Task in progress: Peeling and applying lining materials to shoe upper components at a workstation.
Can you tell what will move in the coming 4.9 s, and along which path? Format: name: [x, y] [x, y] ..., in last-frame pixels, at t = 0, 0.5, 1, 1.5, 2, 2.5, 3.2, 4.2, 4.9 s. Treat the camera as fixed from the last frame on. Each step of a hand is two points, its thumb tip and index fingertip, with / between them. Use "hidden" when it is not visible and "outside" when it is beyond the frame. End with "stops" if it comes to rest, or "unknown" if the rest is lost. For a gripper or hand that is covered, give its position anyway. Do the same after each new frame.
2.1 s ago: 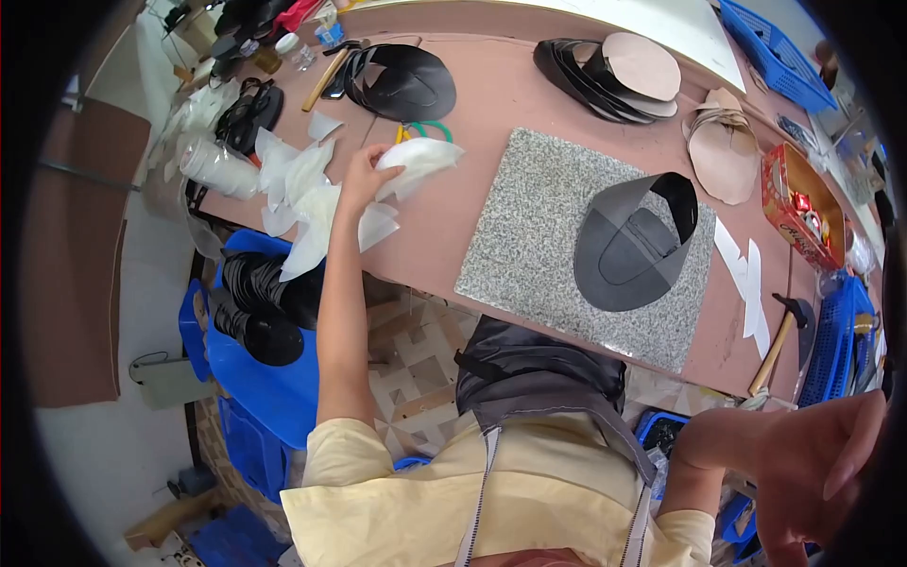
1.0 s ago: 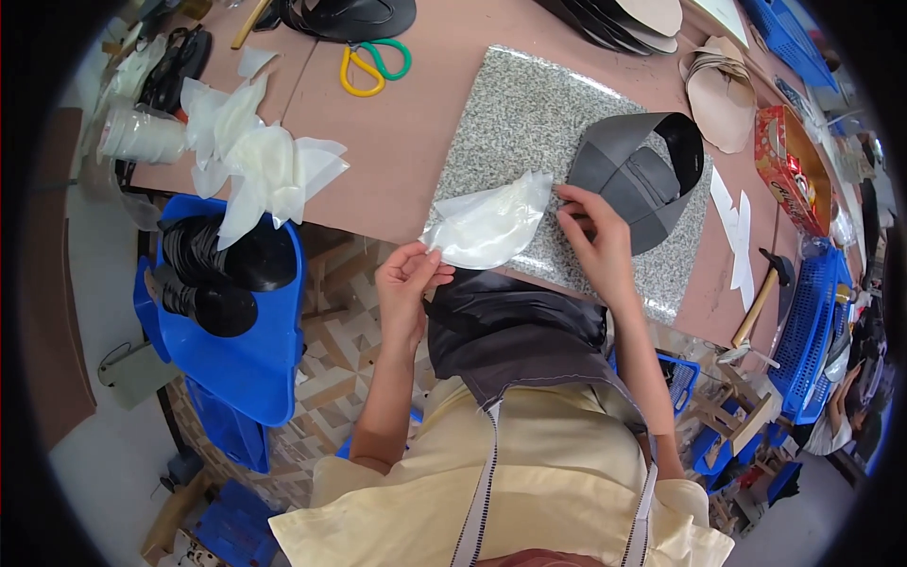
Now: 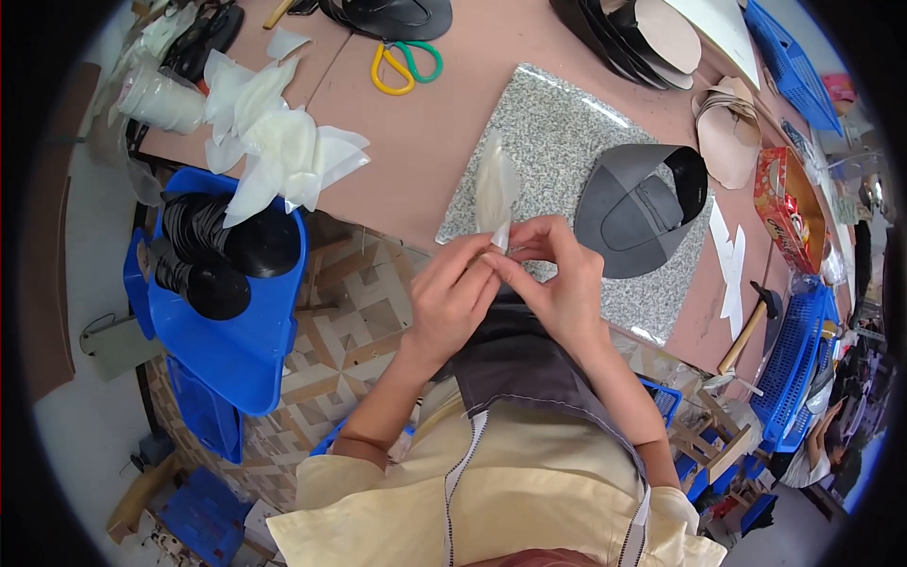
stack of translucent white half-moon sheets: [495, 191] [521, 197] [529, 216] [534, 215] [488, 179] [427, 111] stops
single translucent toe reinforcement sheet: hidden hidden hidden [572, 225] [617, 267] [658, 281] [636, 254] [635, 219] [633, 215]
left hand: [489, 264]/[488, 252] [505, 247]/[507, 239] [480, 211]/[486, 199] [512, 218]/[481, 195] [457, 152]/[430, 127] [565, 208]/[564, 191] [613, 223]/[611, 212] [618, 188]/[618, 177] [610, 180]/[610, 166]
right hand: [497, 252]/[515, 234] [546, 249]/[554, 259] [569, 244]/[570, 247] [547, 239]/[553, 231] [639, 286]/[643, 270] [678, 290]/[680, 265] [650, 276]/[652, 278] [646, 242]/[666, 233] [614, 270]/[647, 225]

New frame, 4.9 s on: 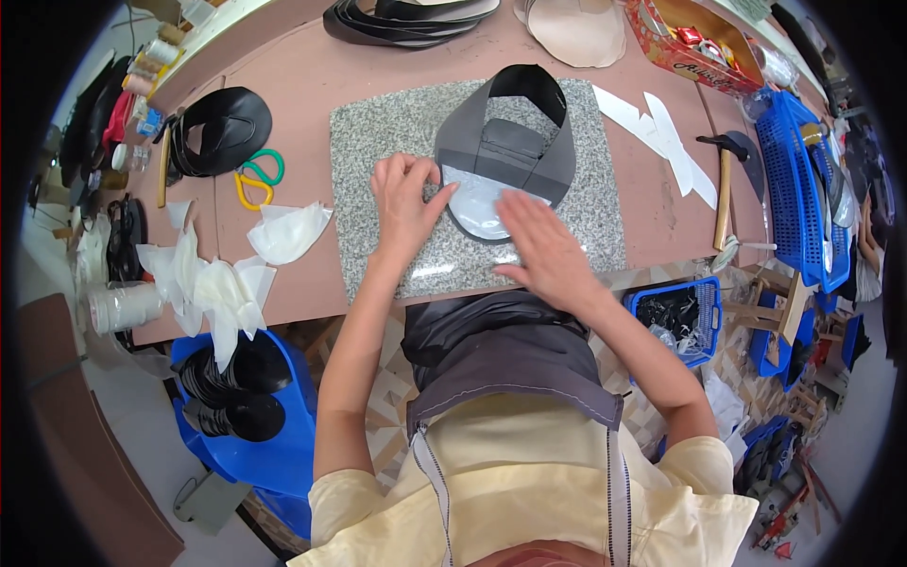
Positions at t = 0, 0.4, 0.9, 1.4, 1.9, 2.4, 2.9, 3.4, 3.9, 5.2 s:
single translucent toe reinforcement sheet: [485, 206] [530, 182] [590, 185] hidden hidden hidden hidden hidden hidden hidden
black leather shoe upper: [506, 150] [506, 150] [516, 142] [496, 21] [460, 103] [475, 114] [472, 120] [473, 123] [470, 123] [469, 115]
white curved heel strip: [670, 143] [670, 143] [670, 143] [674, 130] [699, 176] [596, 167] [566, 165] [568, 171] [566, 179] [544, 138]
left hand: [448, 188]/[434, 179] [507, 241]/[530, 196] [540, 70]/[537, 33] [551, 67]/[575, 3] [511, 119]/[501, 65] [574, 158]/[576, 130] [565, 170]/[580, 144] [561, 177]/[575, 149] [584, 187]/[584, 168] [593, 137]/[580, 119]
right hand: [497, 269]/[500, 208] [539, 262]/[554, 194] [621, 169]/[620, 149] [684, 132]/[693, 125] [729, 181]/[720, 173] [648, 171]/[646, 150] [600, 160]/[598, 139] [601, 167]/[599, 146] [602, 173]/[605, 155] [613, 159]/[600, 166]

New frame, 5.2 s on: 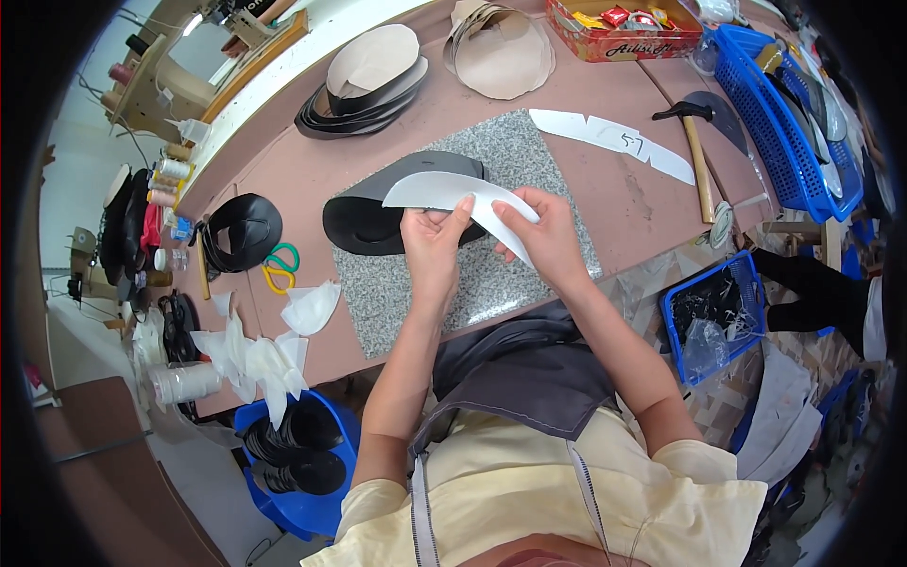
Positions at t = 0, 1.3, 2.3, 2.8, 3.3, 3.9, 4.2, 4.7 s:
single translucent toe reinforcement sheet: hidden hidden [469, 294] [471, 311] [388, 309] stops
black leather shoe upper: [385, 210] [427, 183] [448, 258] [468, 260] [416, 249] stops
white curved heel strip: [465, 198] [472, 232] [388, 279] [414, 247] hidden hidden hidden hidden
beige shoe lining: [503, 54] [503, 54] [503, 54] [503, 54] [500, 63] [572, 206] [566, 275] [547, 228]
left hand: [467, 196]/[456, 185] [447, 213]/[437, 198] [376, 250]/[385, 233] [401, 202]/[415, 186] [401, 207]/[390, 161] [429, 248]/[490, 231] [443, 271]/[483, 246] [432, 331]/[453, 326]
right hand: [496, 204]/[492, 214] [470, 205]/[475, 202] [496, 260]/[488, 253] [494, 218]/[506, 200] [486, 96]/[485, 81] [548, 91]/[550, 90] [528, 186]/[526, 182] [571, 132]/[571, 128]

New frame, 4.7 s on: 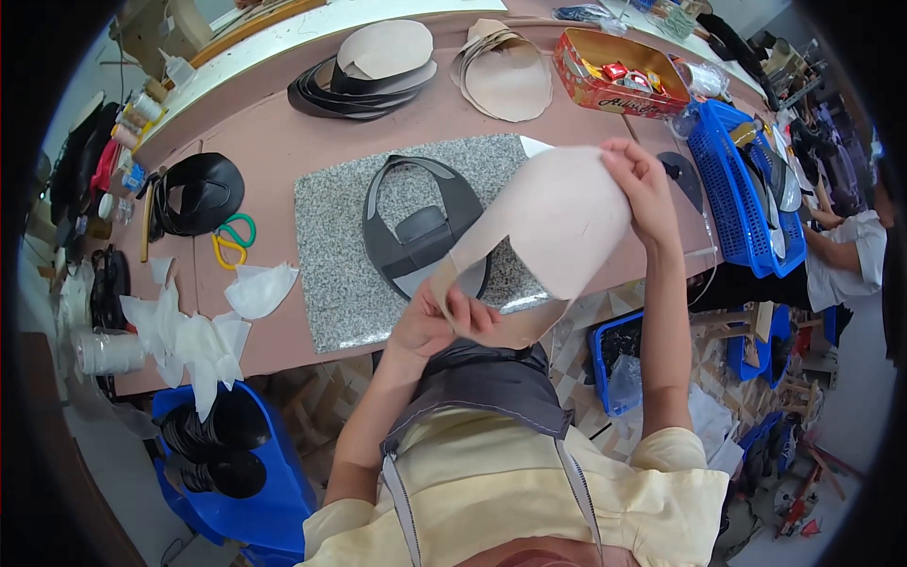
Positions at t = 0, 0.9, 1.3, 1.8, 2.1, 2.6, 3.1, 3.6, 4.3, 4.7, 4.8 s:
black leather shoe upper: [422, 230] [401, 232] [363, 227] [363, 227] [363, 227] [363, 227] [363, 227] [363, 227] [382, 204] stops
beige shoe lining: [546, 238] [549, 243] [549, 261] [465, 229] [395, 256] [399, 254] [398, 255] [385, 253] [418, 255] stops
left hand: [440, 314]/[465, 312] [378, 196]/[387, 148] [515, 301]/[516, 311] [404, 265]/[402, 256] [353, 281]/[346, 288] [357, 279]/[348, 287] [357, 278]/[347, 286] [400, 298]/[402, 281] [402, 228]/[391, 210] [408, 239]/[412, 229] [414, 241]/[416, 229]
right hand: [602, 156]/[601, 153] [583, 258]/[582, 257] [578, 258]/[574, 249] [496, 229]/[496, 211] [418, 264]/[423, 250] [422, 261]/[428, 247] [421, 262]/[426, 246] [414, 242]/[415, 220] [424, 208]/[431, 193] stops

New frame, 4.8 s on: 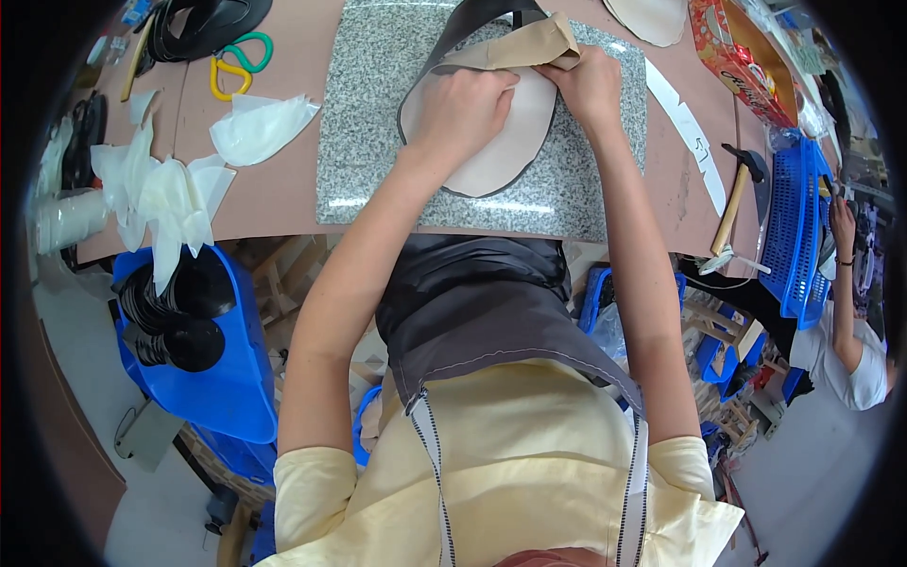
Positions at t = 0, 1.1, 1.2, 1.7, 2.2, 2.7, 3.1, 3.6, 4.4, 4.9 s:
black leather shoe upper: [461, 40] [548, 97] [565, 106] [564, 106] [577, 112] [573, 238] [573, 247] [588, 238] [592, 239] [607, 219]
beige shoe lining: [503, 120] [559, 115] [532, 55] [528, 44] [531, 52] [527, 175] [531, 185] [528, 181] [525, 178] [531, 166]
left hand: [507, 96]/[513, 82] [500, 292]/[530, 266] [442, 175]/[471, 158] [470, 86]/[490, 76] [496, 93]/[510, 79] [485, 242]/[493, 215] [488, 244]/[493, 223] [498, 232]/[507, 200] [509, 243]/[521, 177] [513, 229]/[527, 167]
right hand: [533, 61]/[543, 50] [563, 73]/[556, 55] [558, 60]/[553, 43] [505, 48]/[527, 15] [534, 58]/[536, 24] [526, 189]/[523, 151] [528, 198]/[528, 159] [523, 196]/[527, 146] [528, 187]/[534, 138] [534, 174]/[541, 128]

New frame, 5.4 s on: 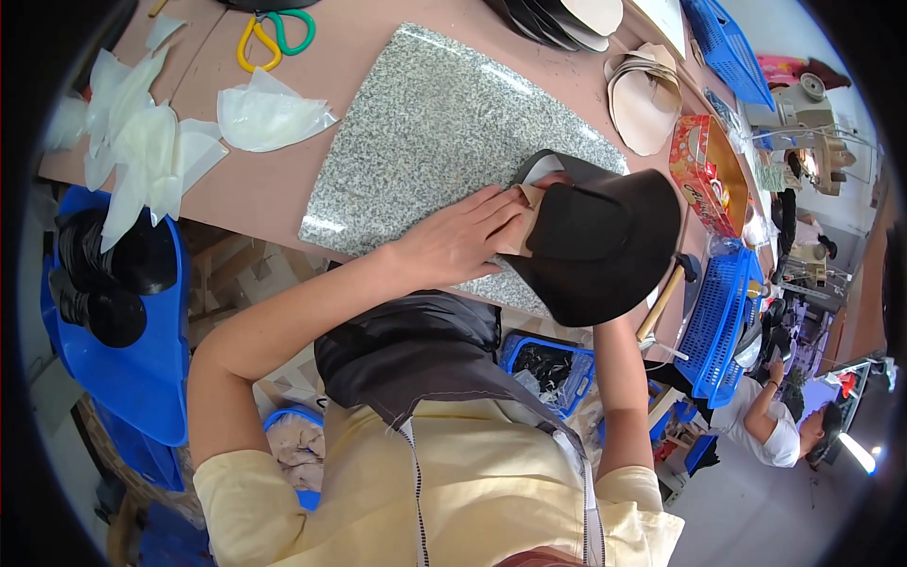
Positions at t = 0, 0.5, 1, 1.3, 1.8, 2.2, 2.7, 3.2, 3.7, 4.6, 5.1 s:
black leather shoe upper: [592, 238] [603, 157] [585, 154] [584, 154] [584, 147] [575, 142] [603, 138] [563, 195] [559, 201] [571, 196] [591, 174]
beige shoe lining: [524, 220] [528, 183] [522, 179] [522, 183] [521, 177] [518, 168] [536, 158] [505, 224] [498, 226] [507, 221] [626, 219]
left hand: [493, 271]/[517, 218] [492, 218]/[512, 195] [492, 238]/[507, 199] [494, 240]/[505, 197] [482, 218]/[498, 197] [484, 212]/[503, 194] [502, 195]/[518, 179] [468, 277]/[488, 252] [457, 277]/[481, 247] [470, 267]/[493, 235] [562, 289]/[595, 252]
right hand: [542, 227]/[543, 197] [570, 165]/[561, 149] [562, 152]/[552, 144] [558, 152]/[551, 148] [555, 157]/[547, 146] [539, 156]/[538, 143] [545, 152]/[553, 136] [539, 203]/[539, 185] [518, 197]/[527, 190] [537, 205]/[535, 188] [538, 245]/[542, 234]

